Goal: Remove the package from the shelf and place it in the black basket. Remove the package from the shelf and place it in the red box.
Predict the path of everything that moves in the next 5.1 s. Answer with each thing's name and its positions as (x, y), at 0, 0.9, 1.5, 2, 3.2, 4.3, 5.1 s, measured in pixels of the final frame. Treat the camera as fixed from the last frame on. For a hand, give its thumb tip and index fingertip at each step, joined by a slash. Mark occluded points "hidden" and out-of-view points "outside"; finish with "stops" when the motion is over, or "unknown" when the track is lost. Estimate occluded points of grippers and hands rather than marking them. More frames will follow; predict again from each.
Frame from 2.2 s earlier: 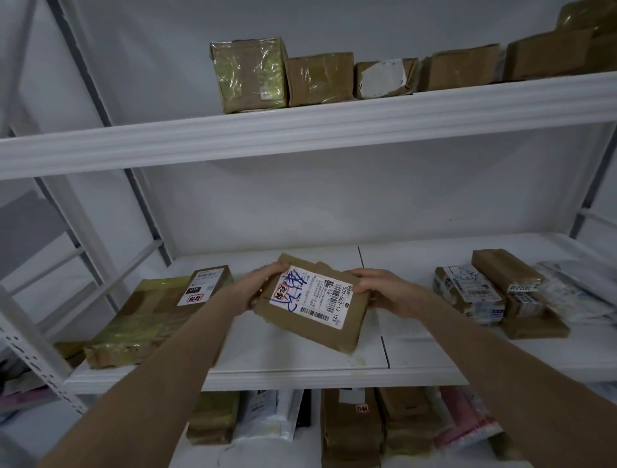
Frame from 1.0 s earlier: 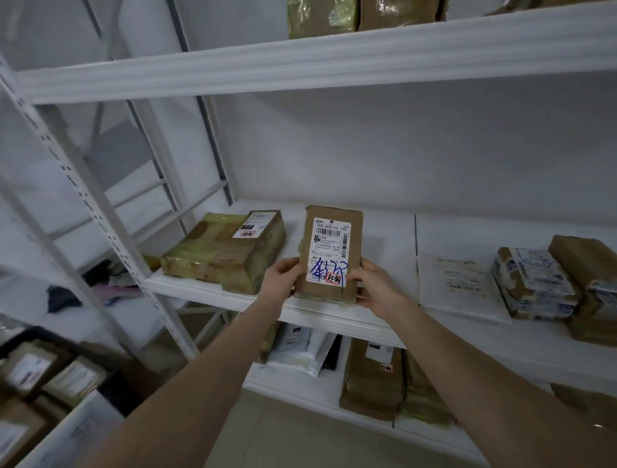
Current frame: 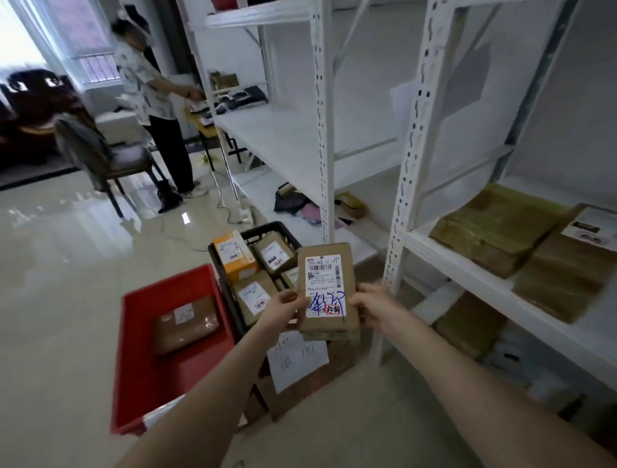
brown box with blue writing on its label: (327, 290) (272, 234) (263, 241) stops
long narrow brown box: (571, 262) hidden hidden hidden (595, 259) (569, 360) (250, 347)
left hand: (311, 298)/(307, 294) (265, 236)/(259, 233) (262, 244)/(259, 242) (302, 244)/(303, 232) (574, 250)/(552, 224) (558, 376)/(527, 355) (236, 356)/(236, 350)
right hand: (347, 304)/(342, 291) (284, 238)/(288, 227) (273, 237)/(281, 231) (318, 246)/(326, 233) (613, 301)/outside (592, 395)/(588, 381) (259, 351)/(264, 343)

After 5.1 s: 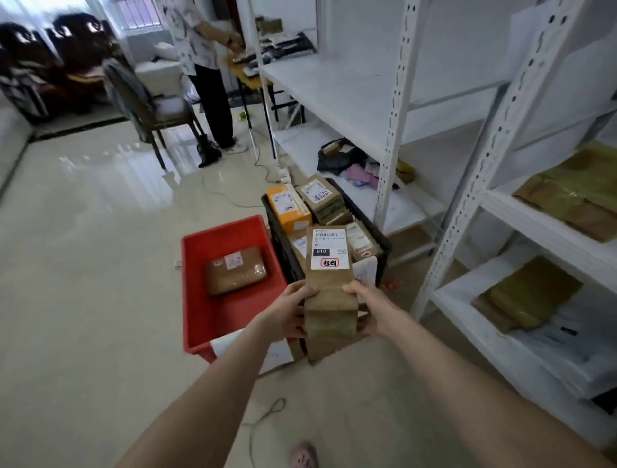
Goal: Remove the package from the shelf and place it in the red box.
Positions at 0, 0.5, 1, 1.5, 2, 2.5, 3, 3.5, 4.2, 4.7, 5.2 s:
long narrow brown box: (330, 285) (244, 263) (244, 280) (257, 289) (265, 288) (254, 274) (263, 281) (263, 281) hidden hidden hidden
box wrapped in yellow tape: (574, 190) (574, 190) (574, 190) (574, 190) (574, 190) (574, 190) (574, 190) (574, 190) (599, 193) outside outside
left hand: (320, 289)/(315, 286) (235, 269)/(234, 267) (235, 283)/(235, 284) (251, 303)/(253, 300) (260, 299)/(260, 291) (241, 287)/(242, 269) (299, 249)/(307, 225) (459, 273)/(475, 239) (602, 165)/(569, 147) (610, 182)/(611, 185) outside
right hand: (341, 288)/(342, 283) (252, 265)/(255, 262) (248, 277)/(248, 276) (257, 302)/(263, 297) (263, 303)/(263, 297) (253, 287)/(257, 272) (316, 244)/(329, 232) (499, 281)/(526, 265) outside outside outside

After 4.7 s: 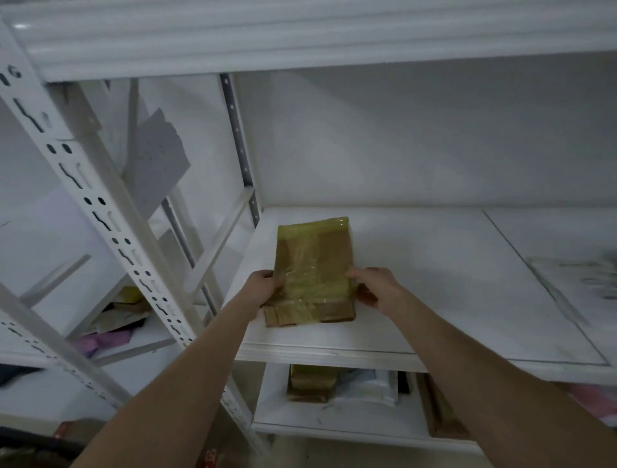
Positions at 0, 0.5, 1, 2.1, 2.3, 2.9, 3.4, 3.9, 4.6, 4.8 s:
box wrapped in yellow tape: (311, 271) (374, 237) (397, 267) (390, 284) (377, 277) (321, 351) outside hidden outside outside
left hand: (282, 282)/(285, 280) (313, 217)/(333, 229) (369, 243)/(363, 254) (361, 266)/(335, 231) (346, 264)/(316, 244) (267, 388)/(231, 378) outside unknown
right hand: (342, 274)/(350, 276) (444, 277)/(433, 238) (477, 246)/(453, 262) (459, 292)/(435, 243) (445, 289)/(467, 254) (365, 345)/(380, 321) outside outside outside outside

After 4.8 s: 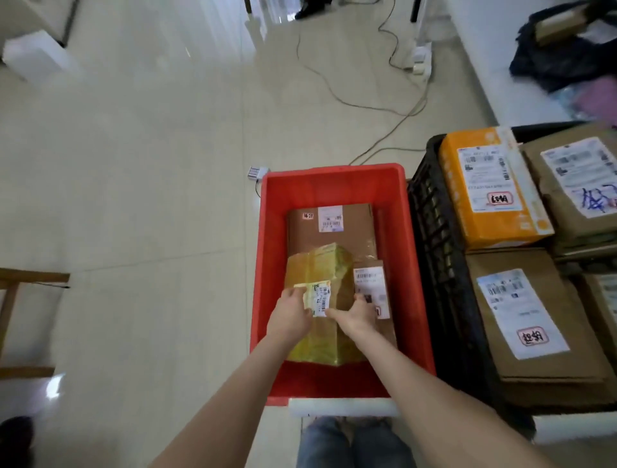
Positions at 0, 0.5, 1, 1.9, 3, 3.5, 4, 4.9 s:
left hand: (308, 307)/(302, 285) (313, 322)/(312, 301) (326, 326)/(331, 295) unknown
right hand: (323, 310)/(353, 297) (337, 321)/(339, 300) (361, 331)/(369, 304) unknown

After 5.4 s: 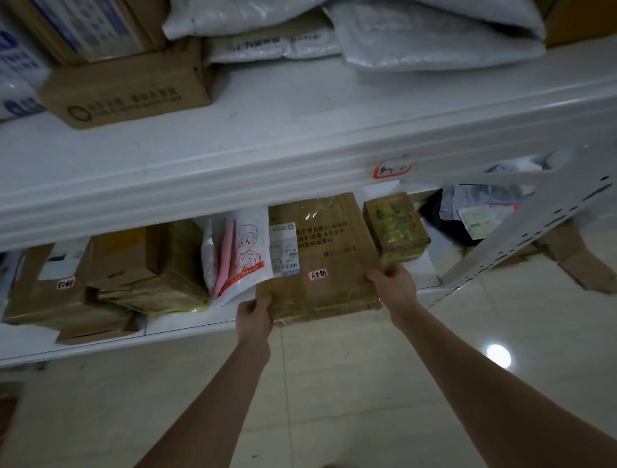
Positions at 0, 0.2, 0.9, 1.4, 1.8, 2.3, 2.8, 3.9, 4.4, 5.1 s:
large flat cardboard box with printed text: (318, 258) (320, 281) (332, 345) (315, 359) (213, 369) outside outside hidden outside outside
left hand: (267, 295)/(265, 297) (267, 327)/(267, 308) (277, 366)/(272, 354) (247, 420)/(232, 393) outside/(87, 450) outside unknown
right hand: (370, 273)/(377, 272) (370, 304)/(381, 290) (385, 354)/(396, 349) (393, 408)/(396, 388) (284, 397)/(296, 366) outside outside unknown

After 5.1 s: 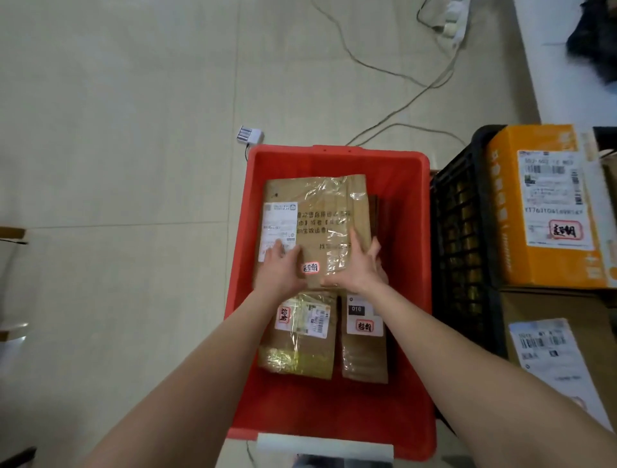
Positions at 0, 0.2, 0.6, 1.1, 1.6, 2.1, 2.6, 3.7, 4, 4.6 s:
left hand: (308, 284)/(298, 242) (304, 289)/(309, 241) (291, 284)/(309, 237) (395, 375)/(452, 323) outside unknown
right hand: (318, 282)/(352, 225) (320, 290)/(354, 226) (326, 284)/(360, 234) (445, 424)/(509, 376) outside unknown

